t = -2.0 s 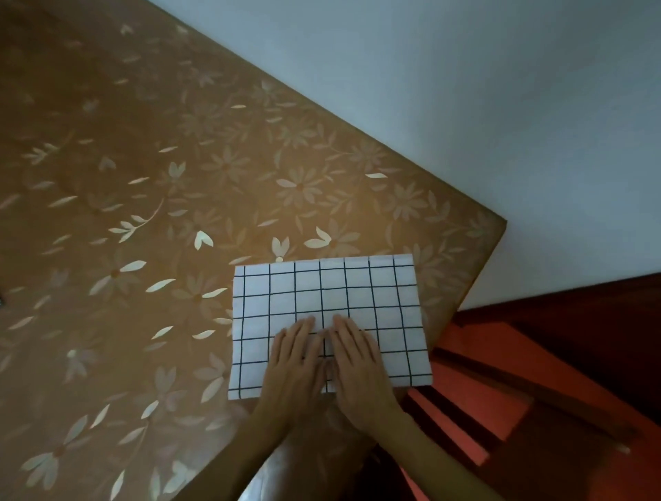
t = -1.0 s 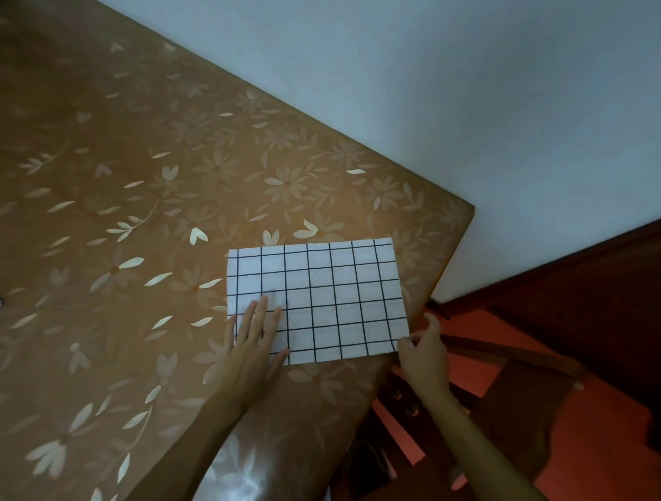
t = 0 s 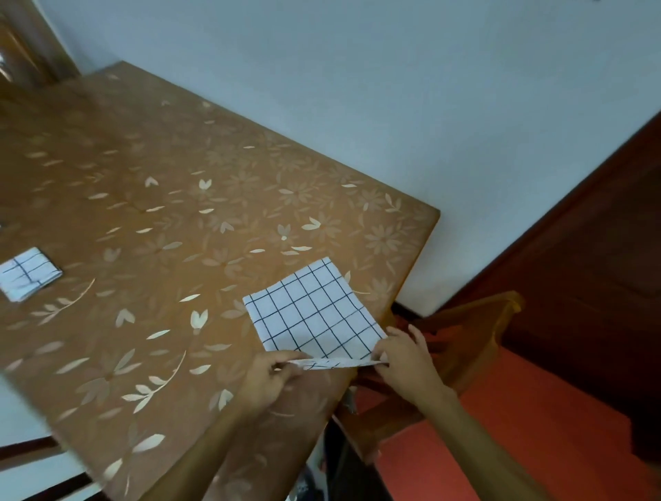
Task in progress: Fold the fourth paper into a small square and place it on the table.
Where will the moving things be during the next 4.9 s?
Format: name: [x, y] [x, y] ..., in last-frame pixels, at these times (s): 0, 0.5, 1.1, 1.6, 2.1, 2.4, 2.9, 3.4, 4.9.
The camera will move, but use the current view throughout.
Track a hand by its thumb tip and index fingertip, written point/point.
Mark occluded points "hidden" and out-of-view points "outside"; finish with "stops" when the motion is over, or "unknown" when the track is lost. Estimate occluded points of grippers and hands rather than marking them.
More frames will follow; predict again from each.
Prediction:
white grid-patterned paper: [313, 318] [329, 331] [323, 316] [324, 315] [322, 314] [323, 315] [303, 336] [292, 350] [293, 332]
left hand: [298, 366]/[309, 360] [284, 338]/[284, 342] [287, 340]/[287, 326] [301, 349]/[298, 332] [303, 352]/[298, 320] [303, 348]/[293, 312] [297, 380]/[310, 362] [262, 384]/[274, 357] [265, 356]/[250, 352]
right hand: [377, 363]/[370, 359] [382, 350]/[383, 324] [369, 312]/[367, 302] [320, 349]/[320, 317] [343, 325]/[359, 300] [365, 328]/[383, 313] [316, 369]/[328, 345] [345, 368]/[338, 369] [329, 332]/[339, 321]

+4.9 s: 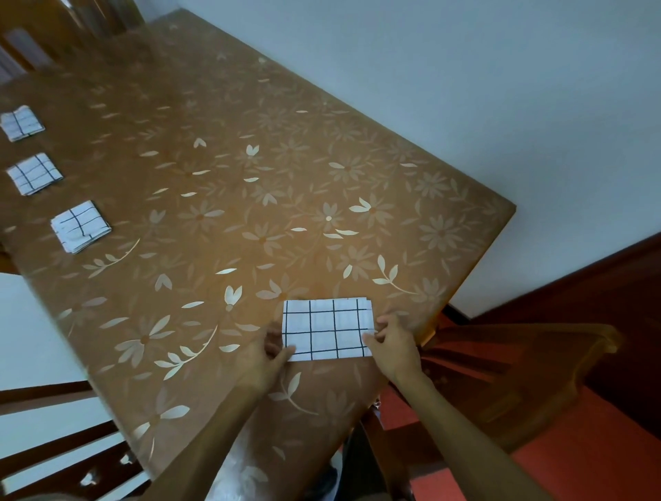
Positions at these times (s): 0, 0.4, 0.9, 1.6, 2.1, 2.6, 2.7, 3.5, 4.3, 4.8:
white grid-patterned paper: [327, 329] [329, 328] [324, 329] [324, 335] [337, 331] [335, 354] [337, 352] [335, 344] [332, 340] [329, 341]
left hand: [295, 347]/[280, 339] [312, 356]/[316, 331] [305, 348]/[303, 312] [298, 329]/[275, 298] [309, 339]/[315, 337] [308, 355]/[307, 348] [306, 353]/[308, 347] [308, 339]/[308, 314] [315, 357]/[317, 324] [320, 357]/[317, 327]
right hand: [366, 332]/[379, 321] [367, 332]/[383, 316] [328, 338]/[339, 305] [338, 325]/[339, 328] [350, 335]/[348, 325] [361, 361]/[353, 351] [362, 359]/[354, 345] [354, 338]/[351, 313] [344, 343]/[354, 311] [341, 352]/[344, 315]

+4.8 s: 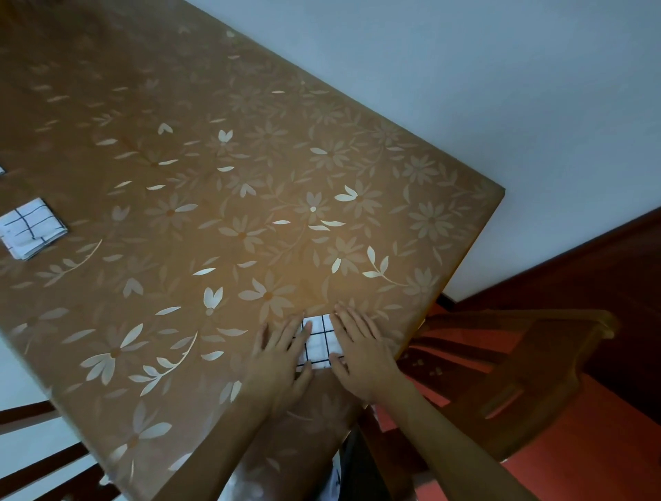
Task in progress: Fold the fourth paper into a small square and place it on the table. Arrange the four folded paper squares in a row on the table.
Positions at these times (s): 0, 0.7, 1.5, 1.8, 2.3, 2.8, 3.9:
white grid-patterned paper: [320, 341] [308, 432] outside outside outside outside [54, 269]
left hand: [311, 359]/[306, 326] [286, 370]/[293, 399] outside outside outside outside [38, 261]/[59, 235]
right hand: [333, 352]/[335, 313] [299, 382]/[320, 377] outside outside outside outside [65, 288]/[88, 286]

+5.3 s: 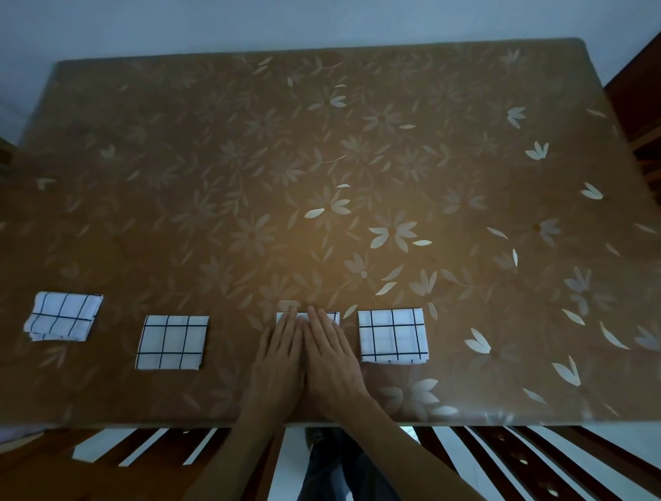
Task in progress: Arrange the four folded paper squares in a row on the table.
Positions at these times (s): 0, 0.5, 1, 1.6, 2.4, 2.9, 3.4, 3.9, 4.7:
white grid-patterned paper: [172, 342] [172, 342] [184, 337] [225, 333] [219, 337] stops
white grid-patterned paper: [64, 316] [64, 316] [64, 316] [64, 316] [63, 316] [120, 333] [134, 335] [130, 336] [114, 346]
left hand: [303, 351]/[287, 320] [256, 340]/[244, 313] [172, 347]/[168, 333] [207, 354]/[207, 326] [32, 323]/[33, 309] [110, 353]/[110, 337] [131, 351]/[129, 316] [129, 350]/[131, 318] [253, 384]/[276, 357]
right hand: [299, 359]/[306, 321] [289, 357]/[306, 323] [193, 354]/[201, 336] [204, 363]/[222, 327] [73, 331]/[71, 319] [135, 349]/[145, 329] [115, 371]/[139, 320] [137, 353]/[162, 322] [387, 353]/[400, 338]

